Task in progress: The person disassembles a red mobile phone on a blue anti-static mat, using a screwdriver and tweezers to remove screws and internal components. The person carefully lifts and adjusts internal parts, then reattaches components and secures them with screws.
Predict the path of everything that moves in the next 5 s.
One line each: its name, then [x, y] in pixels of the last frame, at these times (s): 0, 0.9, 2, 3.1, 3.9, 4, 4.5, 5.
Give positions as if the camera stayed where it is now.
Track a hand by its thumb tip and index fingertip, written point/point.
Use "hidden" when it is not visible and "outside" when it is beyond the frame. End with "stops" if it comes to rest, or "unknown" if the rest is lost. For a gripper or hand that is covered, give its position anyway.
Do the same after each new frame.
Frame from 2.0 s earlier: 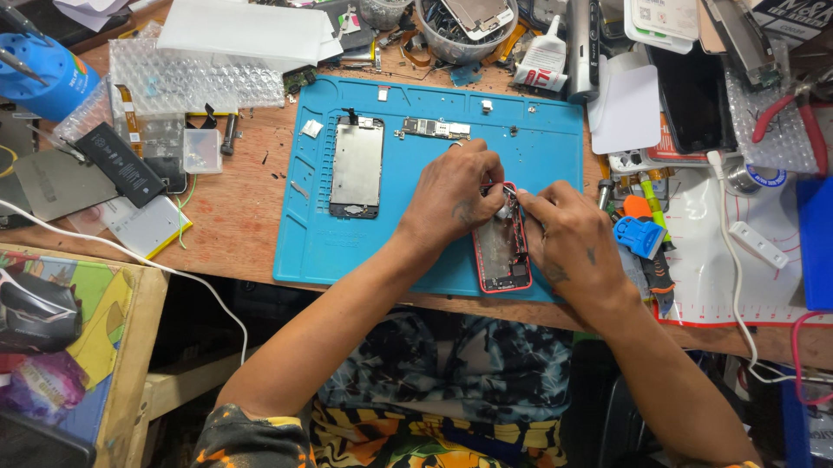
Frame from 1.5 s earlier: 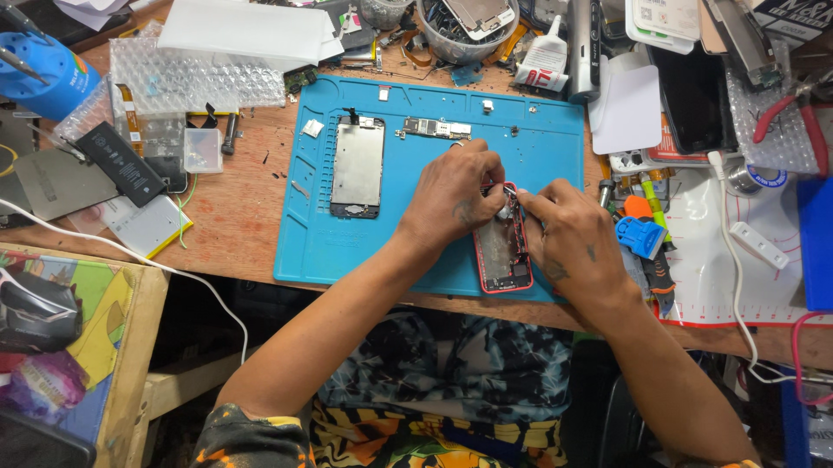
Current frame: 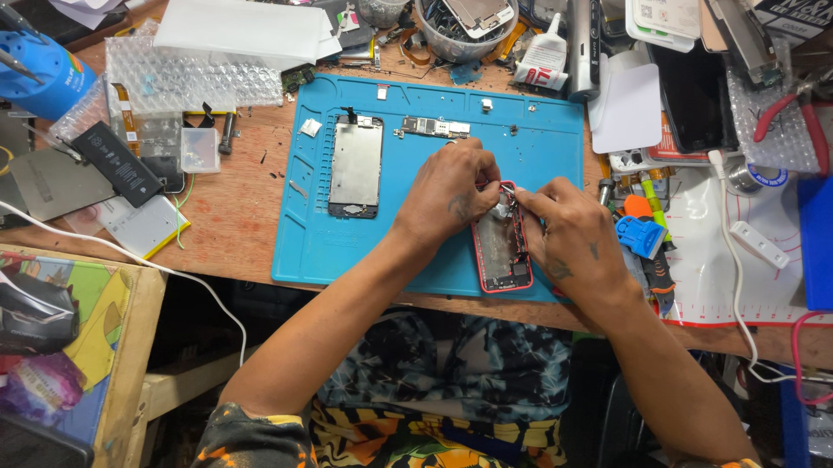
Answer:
metal tweezers: [530, 208] [569, 196] [558, 191] stops
left hand: [497, 187]/[490, 182] [498, 183]/[493, 174] [460, 149]/[470, 144] [450, 175]/[474, 176] stops
right hand: [522, 214]/[516, 191] [563, 201]/[555, 180] [518, 211]/[531, 208] [516, 194]/[511, 185] [509, 197]/[505, 189] [513, 197]/[507, 191] [525, 196]/[518, 189] [520, 192]/[514, 183]

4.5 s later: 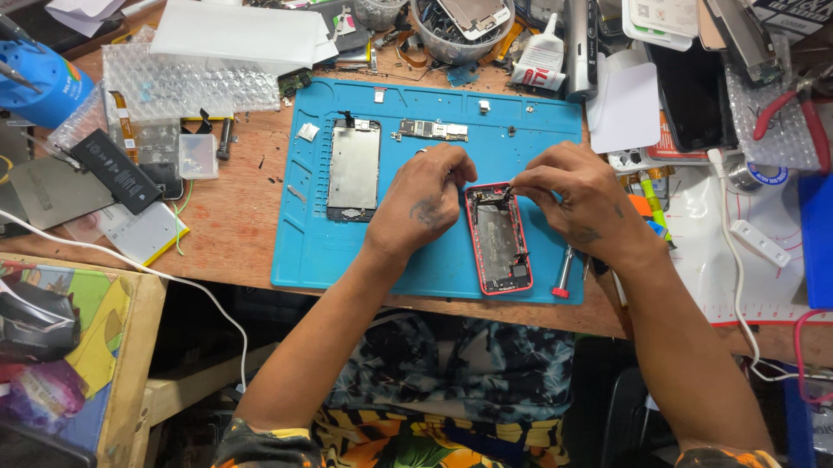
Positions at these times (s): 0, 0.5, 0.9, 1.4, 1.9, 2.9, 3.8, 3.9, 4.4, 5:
metal tweezers: [558, 189] [558, 189] [558, 189] [558, 189] [558, 189] [572, 201] [575, 177] [578, 191] [561, 183] [539, 194]
left hand: [450, 179]/[468, 179] [452, 177]/[469, 179] [448, 179]/[468, 187] [444, 203]/[471, 210] [468, 199]/[471, 200] [453, 186]/[473, 178] [449, 183]/[469, 173] [449, 179]/[468, 173] [447, 184]/[468, 175] [452, 184]/[466, 180]
right hand: [524, 194]/[517, 187] [520, 190]/[513, 182] [529, 195]/[521, 188] [535, 210]/[536, 201] [527, 209]/[528, 200] [600, 229]/[613, 215] [581, 189]/[586, 170] [583, 199]/[586, 181] [538, 204]/[538, 196] [497, 208]/[503, 200]

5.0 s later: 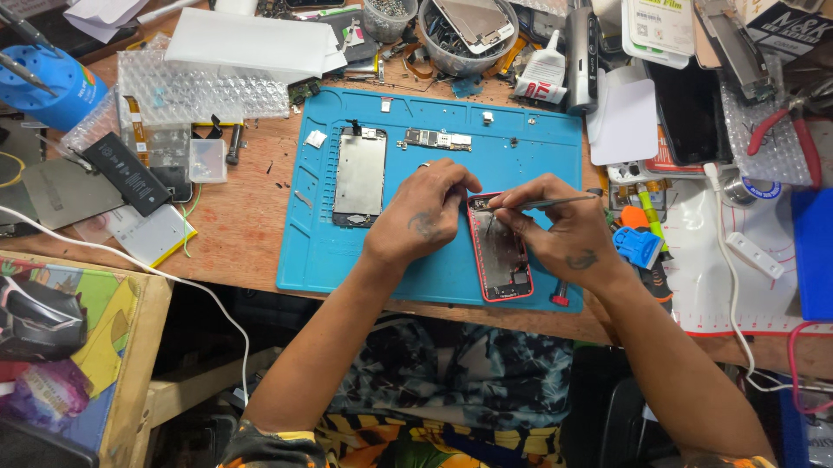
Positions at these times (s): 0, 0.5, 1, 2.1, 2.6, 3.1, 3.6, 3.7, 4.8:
metal tweezers: [544, 203] [532, 205] [534, 202] [532, 202] [563, 184] [599, 147] [609, 178] [614, 181] [580, 192]
left hand: [459, 192]/[473, 189] [460, 206]/[477, 193] [464, 214]/[477, 195] [459, 211]/[473, 205] [458, 210]/[470, 199] [478, 378]/[486, 376] outside outside [491, 464]/[496, 455]
right hand: [503, 216]/[509, 208] [495, 218]/[499, 209] [494, 217]/[499, 207] [495, 217]/[499, 206] [529, 195]/[539, 181] [578, 168]/[593, 136] [600, 202]/[596, 182] [603, 203]/[603, 190] [579, 175]/[594, 179]

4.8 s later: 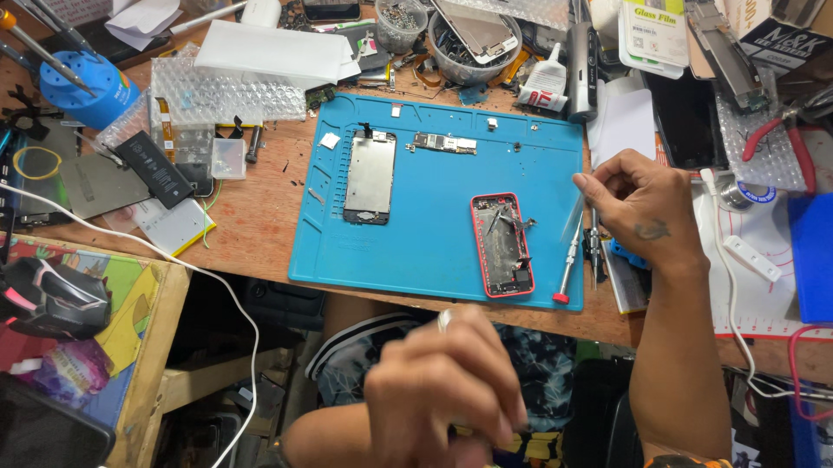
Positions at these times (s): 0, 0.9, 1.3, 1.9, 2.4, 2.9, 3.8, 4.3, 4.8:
metal tweezers: [582, 195] [572, 209] [573, 206] [575, 196] stops
left hand: [487, 429]/[492, 422] [427, 195]/[435, 195] stops
right hand: [581, 179]/[595, 183] [548, 190]/[554, 185] [550, 197]/[553, 191] [543, 218]/[542, 207] [533, 230]/[539, 222] stops

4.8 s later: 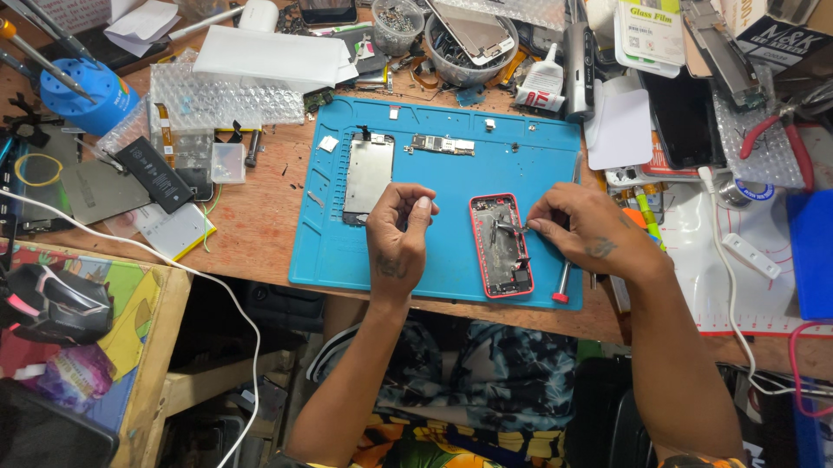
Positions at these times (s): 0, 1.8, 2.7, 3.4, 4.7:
right hand: [533, 227]/[536, 222] [533, 236]/[531, 223] [530, 240]/[536, 224] [543, 232]/[545, 220] [516, 217]/[515, 215]

